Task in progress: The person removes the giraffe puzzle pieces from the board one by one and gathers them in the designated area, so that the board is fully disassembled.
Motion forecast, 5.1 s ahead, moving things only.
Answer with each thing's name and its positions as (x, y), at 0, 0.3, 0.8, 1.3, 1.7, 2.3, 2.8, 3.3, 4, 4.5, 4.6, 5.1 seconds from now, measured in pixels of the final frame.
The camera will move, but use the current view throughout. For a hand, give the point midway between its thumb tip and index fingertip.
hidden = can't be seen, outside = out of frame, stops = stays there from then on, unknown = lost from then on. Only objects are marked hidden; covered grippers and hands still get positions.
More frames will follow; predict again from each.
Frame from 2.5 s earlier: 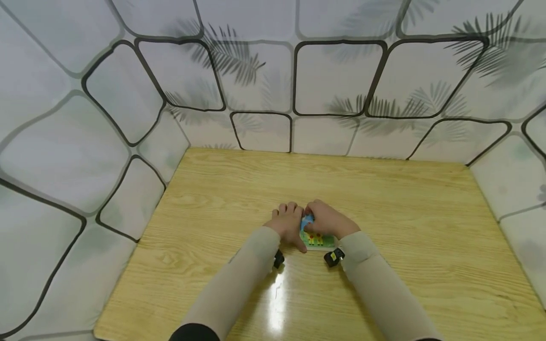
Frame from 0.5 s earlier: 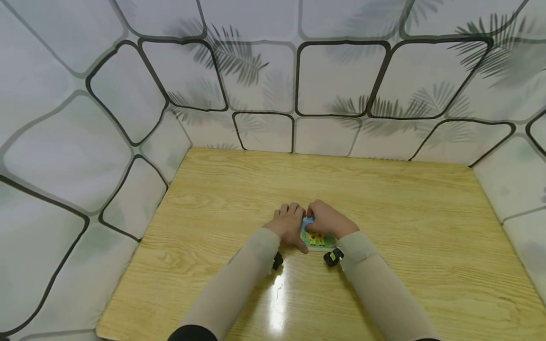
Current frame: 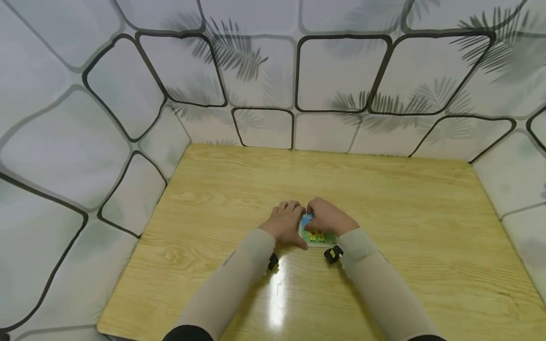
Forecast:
sky-blue corner puzzle piece with cloud: (307, 219) (307, 218) (307, 219) (307, 215) (307, 215) (309, 215) (342, 217) (348, 223) hidden hidden hidden hidden
right hand: (306, 222) (307, 223) (306, 221) (306, 216) (307, 214) (310, 212) (342, 211) (348, 215) (311, 220) stops

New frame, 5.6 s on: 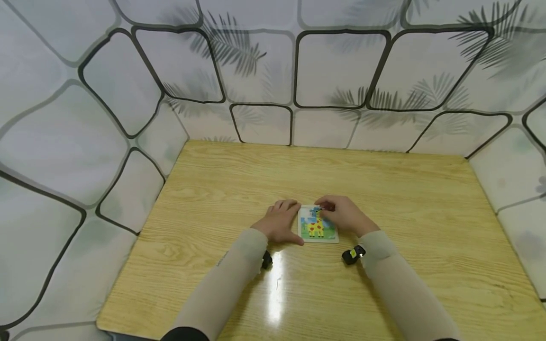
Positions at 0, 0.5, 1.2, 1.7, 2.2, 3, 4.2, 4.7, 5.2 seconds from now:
giraffe head puzzle piece: (317, 211) (347, 211) (362, 220) hidden hidden hidden hidden (364, 219) (364, 219)
blue corner puzzle piece with red sun: (329, 213) (329, 213) (329, 213) (329, 213) (327, 213) (325, 215) (340, 212) (379, 216) (386, 221)
right hand: (317, 208) (349, 207) (364, 216) (344, 213) (324, 217) (325, 217) (340, 206) (377, 210) (384, 216)

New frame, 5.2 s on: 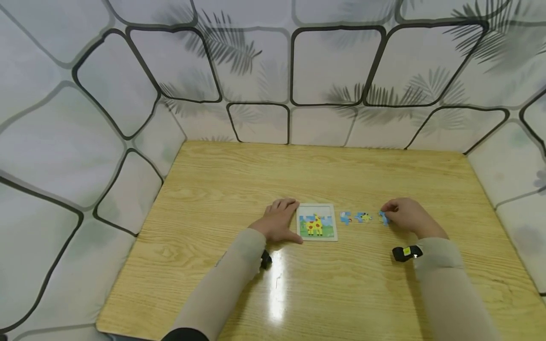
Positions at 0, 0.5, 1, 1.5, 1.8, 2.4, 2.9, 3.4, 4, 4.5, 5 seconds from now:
blue and green edge puzzle piece: (304, 221) (304, 221) (304, 221) (305, 218) (306, 219) (325, 215) (347, 231) (345, 232) hidden hidden (344, 232)
giraffe body puzzle piece: (317, 222) (317, 222) (317, 222) (317, 222) (317, 222) (317, 222) (317, 222) (317, 222) (317, 222) (316, 221) (327, 216)
right hand: (383, 213) (339, 212) (302, 223) (303, 222) (305, 219) (327, 212) (347, 228) (343, 228) (317, 220) (318, 220) (331, 214)

